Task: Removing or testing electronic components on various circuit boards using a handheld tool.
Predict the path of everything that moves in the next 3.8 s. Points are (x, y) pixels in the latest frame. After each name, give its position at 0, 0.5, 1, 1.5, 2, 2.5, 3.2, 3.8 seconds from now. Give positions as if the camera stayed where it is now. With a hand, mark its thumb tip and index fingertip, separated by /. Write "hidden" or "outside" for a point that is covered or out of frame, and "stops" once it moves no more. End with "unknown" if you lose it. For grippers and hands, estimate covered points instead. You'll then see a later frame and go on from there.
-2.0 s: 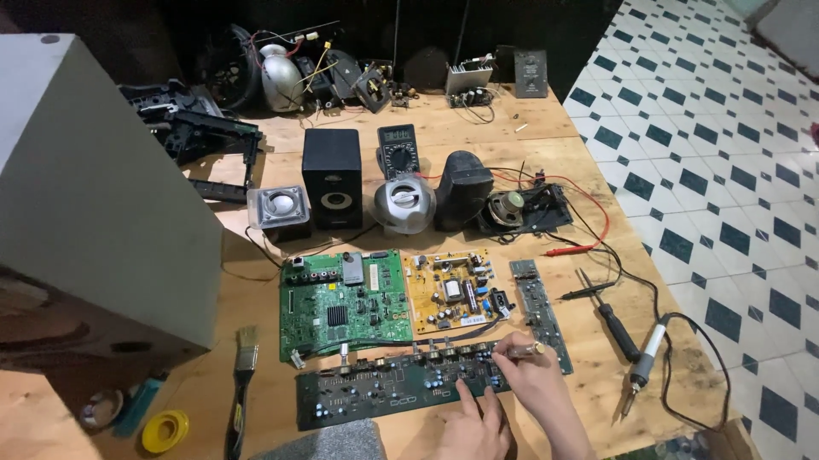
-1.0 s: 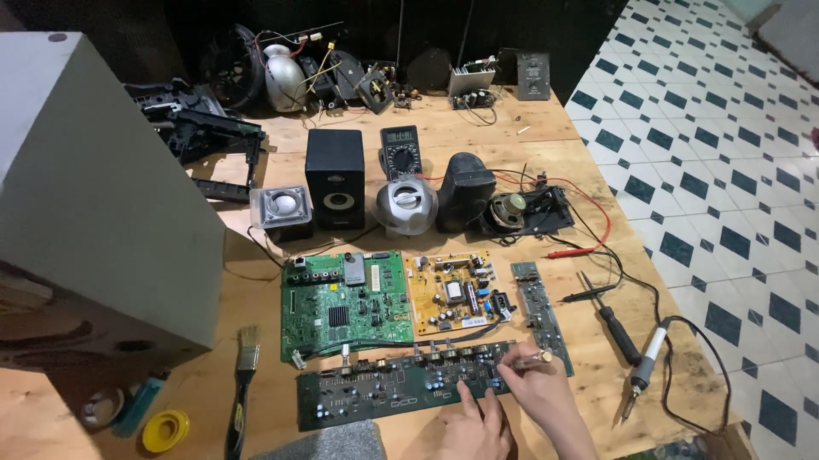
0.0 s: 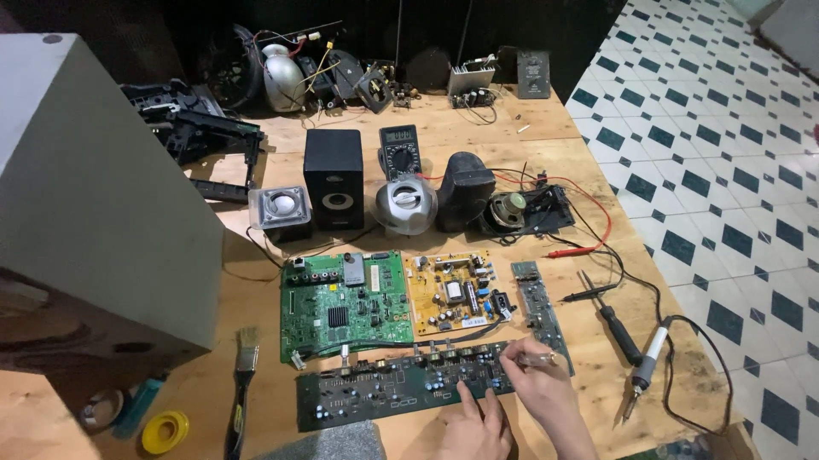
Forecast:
small metal precision screwdriver: (534, 362) (531, 359) (526, 363) (537, 374) (546, 375) (540, 377) (539, 372) (508, 373)
left hand: (510, 436)/(501, 406) (510, 443)/(505, 417) (505, 444)/(504, 422) (510, 434)/(490, 393) (502, 437)/(506, 423) (499, 453)/(507, 427) (500, 444)/(505, 428) (510, 436)/(508, 399)
right hand: (505, 358)/(507, 364) (501, 360)/(506, 365) (508, 370)/(510, 373) (511, 377)/(509, 379) (521, 377)/(518, 379) (513, 381)/(511, 386) (509, 377)/(512, 383) (495, 386)/(501, 391)

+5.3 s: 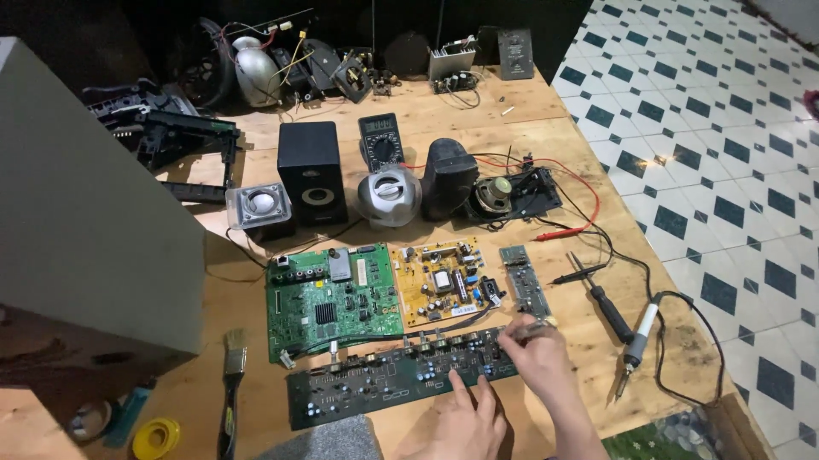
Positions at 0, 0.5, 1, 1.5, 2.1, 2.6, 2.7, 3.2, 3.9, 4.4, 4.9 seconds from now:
small metal precision screwdriver: (531, 332) (512, 334) (511, 345) (509, 339) (524, 337) (532, 332) (555, 330) (544, 337) (530, 356) (465, 379) (497, 367)
left hand: (493, 436)/(499, 417) (497, 433)/(497, 412) (503, 429)/(495, 398) (498, 434)/(498, 413) (505, 421)/(484, 382) (495, 434)/(495, 418) (491, 435)/(495, 416) (486, 444)/(494, 418) (496, 434)/(497, 413) (494, 437)/(497, 409) (494, 427)/(499, 402)
right hand: (501, 336)/(506, 346) (495, 340)/(493, 344) (489, 344)/(492, 352) (490, 337)/(491, 345) (499, 337)/(500, 344) (509, 348)/(508, 356) (520, 333)/(522, 332) (517, 344)/(521, 353) (500, 365)/(496, 357) (441, 386)/(441, 386) (474, 375)/(473, 376)

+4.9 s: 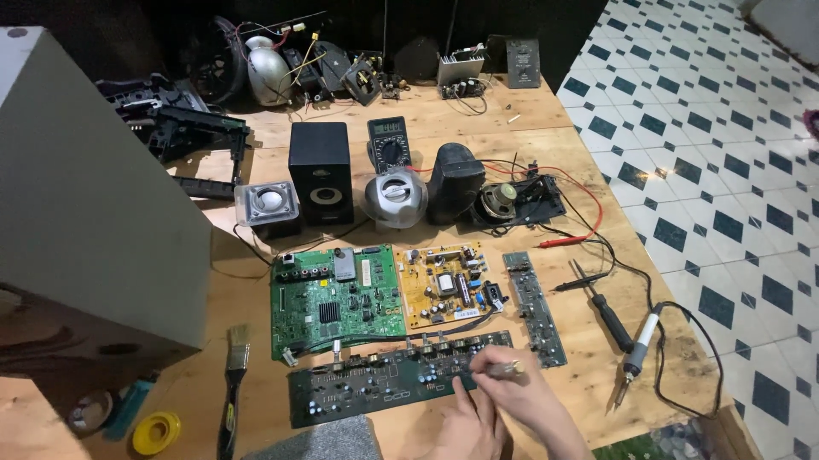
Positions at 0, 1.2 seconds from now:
small metal precision screwdriver: (500, 369) (484, 364)
right hand: (476, 377)/(476, 378) (457, 374)/(454, 372)

